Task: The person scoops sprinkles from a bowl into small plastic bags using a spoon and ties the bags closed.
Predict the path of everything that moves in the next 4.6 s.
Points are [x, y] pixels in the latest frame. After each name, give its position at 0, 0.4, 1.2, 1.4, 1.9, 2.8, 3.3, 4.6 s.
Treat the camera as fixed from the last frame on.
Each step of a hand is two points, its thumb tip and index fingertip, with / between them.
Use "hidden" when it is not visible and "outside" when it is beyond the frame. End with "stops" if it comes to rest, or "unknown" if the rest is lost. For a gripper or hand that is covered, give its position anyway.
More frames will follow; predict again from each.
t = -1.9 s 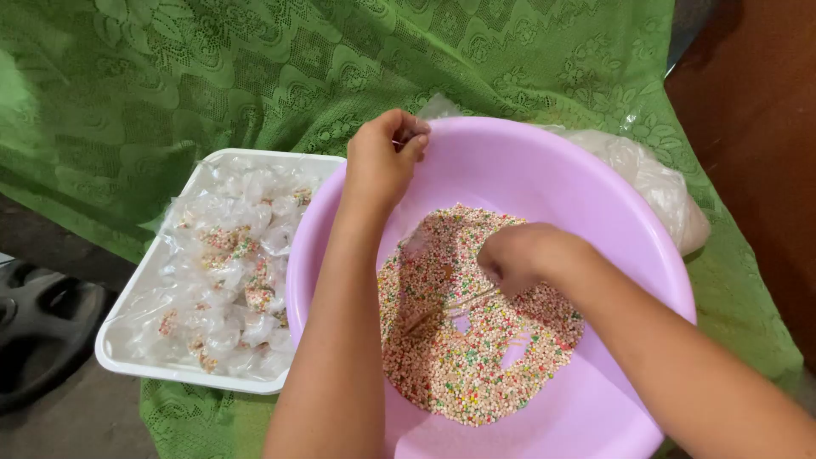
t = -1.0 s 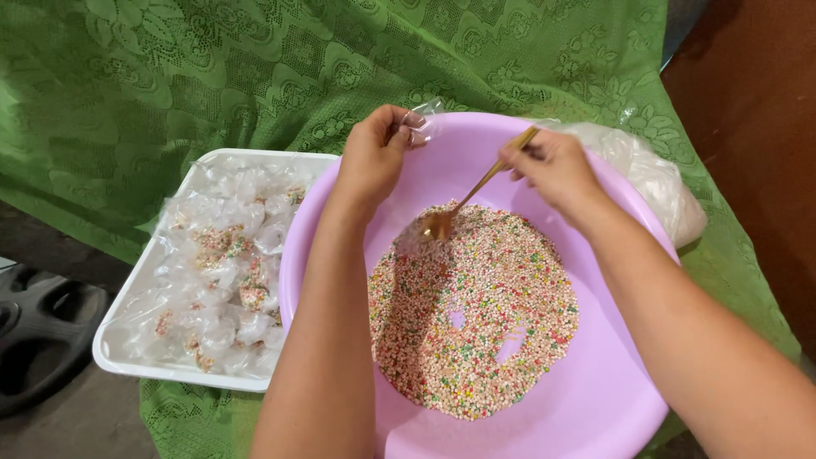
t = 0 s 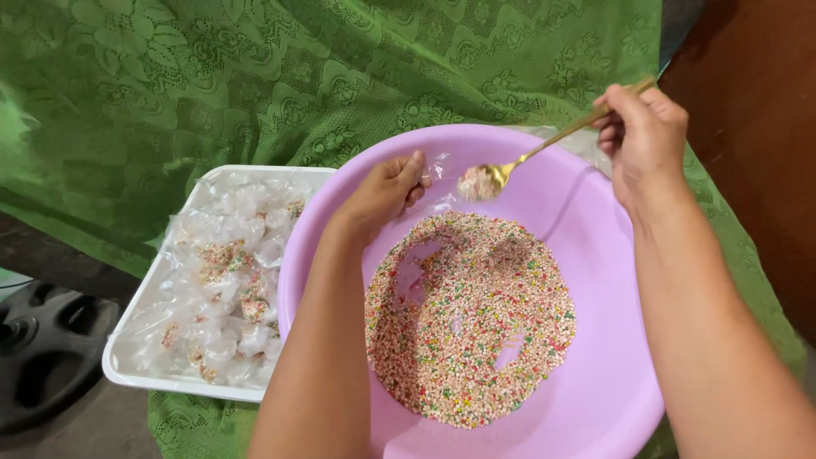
long gold spoon: [548, 143] [566, 125] [554, 124] [553, 118] [533, 150] [484, 228] [547, 130] hidden
small clear plastic bag: [431, 191] [431, 209] [437, 236] [438, 234] [430, 230] [418, 231] [421, 259] [471, 233]
left hand: [422, 153]/[428, 187] [427, 154]/[434, 189] [446, 212]/[452, 195] [445, 216]/[448, 195] [433, 162]/[438, 144] [419, 158]/[432, 190] [442, 188]/[442, 216] [453, 164]/[459, 183]
right hand: [607, 95]/[600, 102] [632, 84]/[626, 93] [619, 70]/[604, 85] [618, 63]/[605, 77] [573, 94]/[566, 107] [500, 160]/[504, 171] [611, 81]/[600, 91] [460, 156]/[473, 156]

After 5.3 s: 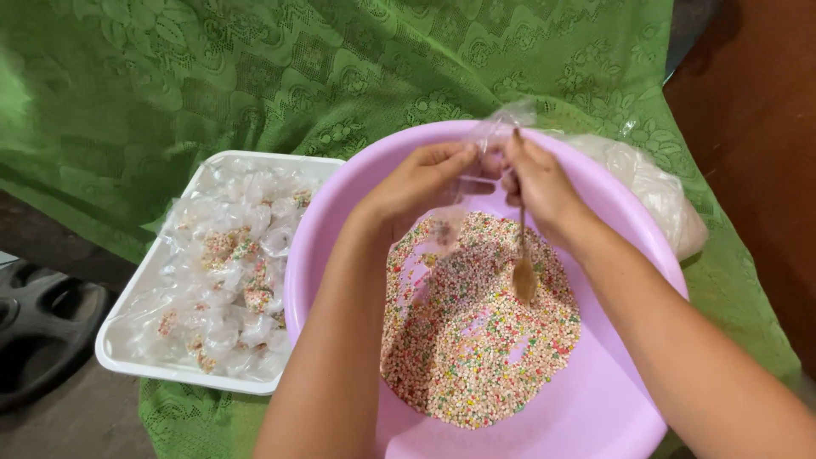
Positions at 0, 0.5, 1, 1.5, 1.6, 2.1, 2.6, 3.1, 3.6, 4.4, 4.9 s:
long gold spoon: [523, 223] [490, 296] stops
small clear plastic bag: [469, 172] [455, 192] [475, 161] [477, 163] [477, 137] [494, 145] [281, 119] hidden hidden hidden hidden
small clear plastic bag: hidden hidden hidden hidden hidden hidden hidden hidden hidden [480, 158] [493, 138]
left hand: [478, 145]/[495, 164] [478, 163]/[480, 184] [444, 163]/[436, 163] [480, 162]/[474, 151] [465, 148]/[459, 137] [500, 156]/[484, 172] [301, 122]/[285, 136] [256, 288]/[257, 279] [319, 241]/[314, 233] [493, 151]/[492, 146] [430, 150]/[440, 129]
right hand: [511, 138]/[484, 158] [474, 183]/[469, 118] [524, 156]/[525, 155] [486, 152]/[491, 144] [488, 157]/[522, 101] [505, 145]/[507, 143] [454, 254]/[472, 239] [496, 195]/[484, 195] [612, 232]/[616, 233] [530, 111]/[534, 76] [563, 119]/[559, 124]

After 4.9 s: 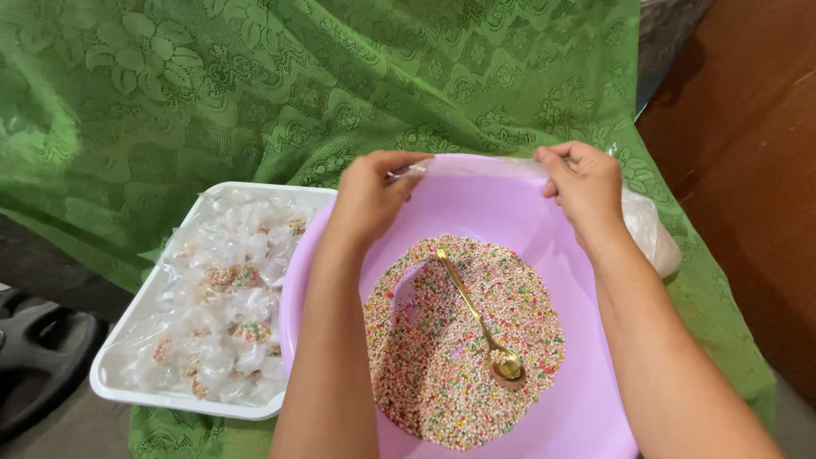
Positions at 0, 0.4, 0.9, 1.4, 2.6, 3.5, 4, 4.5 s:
long gold spoon: [478, 319] [478, 319] [478, 319] [478, 319] [478, 319] [472, 275] [451, 325] [527, 193]
small clear plastic bag: [478, 166] [439, 158] [478, 194] [398, 174] [471, 198] [426, 162] [420, 184] [403, 246]
left hand: [419, 177]/[428, 158] [404, 118]/[400, 119] [475, 149]/[461, 147] [303, 139]/[304, 128] [478, 198]/[481, 189] [416, 141]/[429, 166] [415, 155]/[422, 198] [429, 188]/[435, 213]
right hand: [543, 148]/[539, 153] [502, 219]/[496, 212] [455, 191]/[447, 179] [494, 207]/[488, 205] [481, 173]/[493, 168] [471, 223]/[464, 226] [441, 255]/[444, 275] [571, 134]/[552, 153]

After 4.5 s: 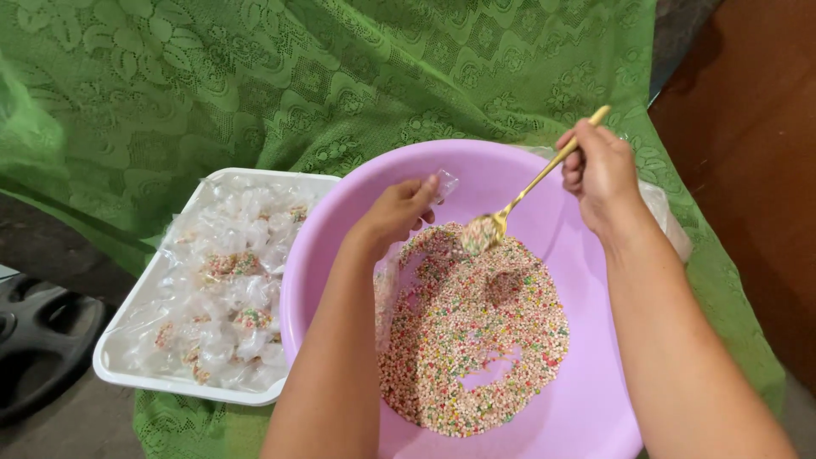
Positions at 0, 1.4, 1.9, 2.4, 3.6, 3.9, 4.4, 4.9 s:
long gold spoon: [533, 182] [487, 222] [466, 242] [563, 145] [430, 287] [462, 239] [559, 159] [576, 138]
small clear plastic bag: [405, 236] [424, 196] [408, 223] [414, 253] [417, 182] [412, 197] [413, 173] [420, 248]
left hand: [433, 177]/[438, 202] [423, 135]/[447, 142] [412, 136]/[439, 181] [434, 163]/[439, 213] [412, 119]/[433, 128] [416, 130]/[436, 168] [409, 117]/[441, 142] [435, 153]/[452, 210]
right hand: [581, 122]/[561, 142] [510, 173]/[501, 189] [483, 186]/[476, 198] [627, 107]/[613, 117] [433, 242]/[429, 256] [482, 175]/[475, 189] [618, 110]/[604, 127] [638, 111]/[632, 116]

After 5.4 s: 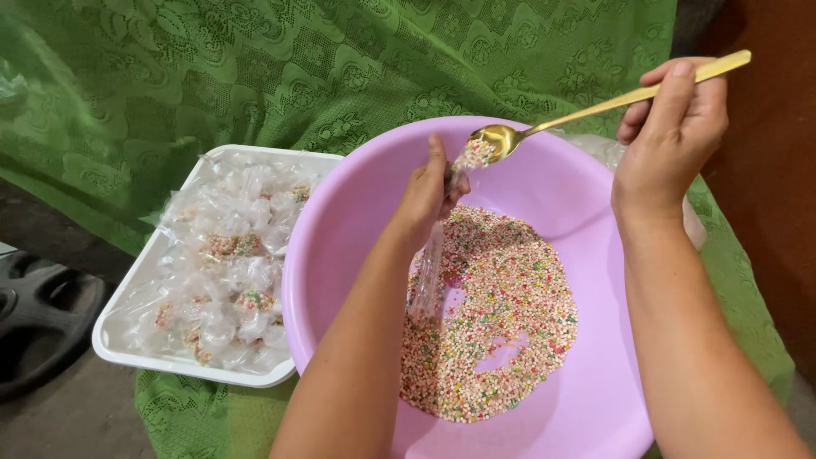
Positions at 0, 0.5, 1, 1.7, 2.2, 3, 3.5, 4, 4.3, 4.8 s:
long gold spoon: [599, 107] [552, 155] [482, 300] stops
small clear plastic bag: [436, 229] [437, 204] [467, 155] [514, 157] [495, 154] [465, 186] [463, 196] [489, 195] [480, 157] [494, 180]
left hand: [435, 135]/[466, 188] [442, 101]/[470, 124] [486, 103]/[482, 97] [503, 222]/[487, 221] [452, 129]/[445, 179] [440, 123]/[437, 116] [450, 139]/[459, 117] [506, 209]/[493, 205] [449, 167]/[442, 163] [486, 153]/[493, 156]
right hand: [691, 67]/[655, 84] [596, 101]/[577, 118] [509, 214]/[489, 206] [546, 102]/[569, 97] [561, 130]/[551, 129] [469, 242]/[459, 200] [462, 227]/[462, 214] [493, 147]/[487, 164] [519, 127]/[513, 146] [486, 159]/[486, 149]

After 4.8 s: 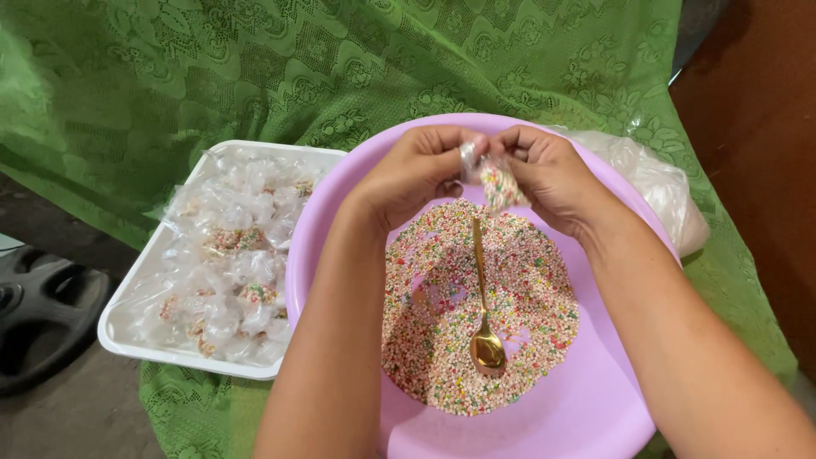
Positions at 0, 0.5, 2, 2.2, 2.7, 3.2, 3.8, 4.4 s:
small clear plastic bag: [493, 176] [493, 132] [210, 226] [223, 217] hidden hidden hidden hidden
small clear plastic bag: hidden hidden hidden hidden [641, 127] [455, 153] [439, 175] [441, 158]
clear plastic wrapper bag: hidden hidden hidden hidden [702, 148] [531, 187] [530, 233] [530, 233]
left hand: [486, 149]/[493, 152] [481, 129]/[483, 119] [219, 245]/[201, 227] [227, 208]/[205, 182] [525, 183]/[513, 143] [434, 170]/[429, 164] [406, 157]/[406, 150] [375, 107]/[369, 123]
right hand: [486, 155]/[487, 146] [466, 157]/[485, 144] [619, 222]/[624, 238] [628, 194]/[631, 199] [655, 106]/[661, 84] [512, 140]/[510, 132] [501, 191]/[497, 174] [515, 143]/[513, 145]

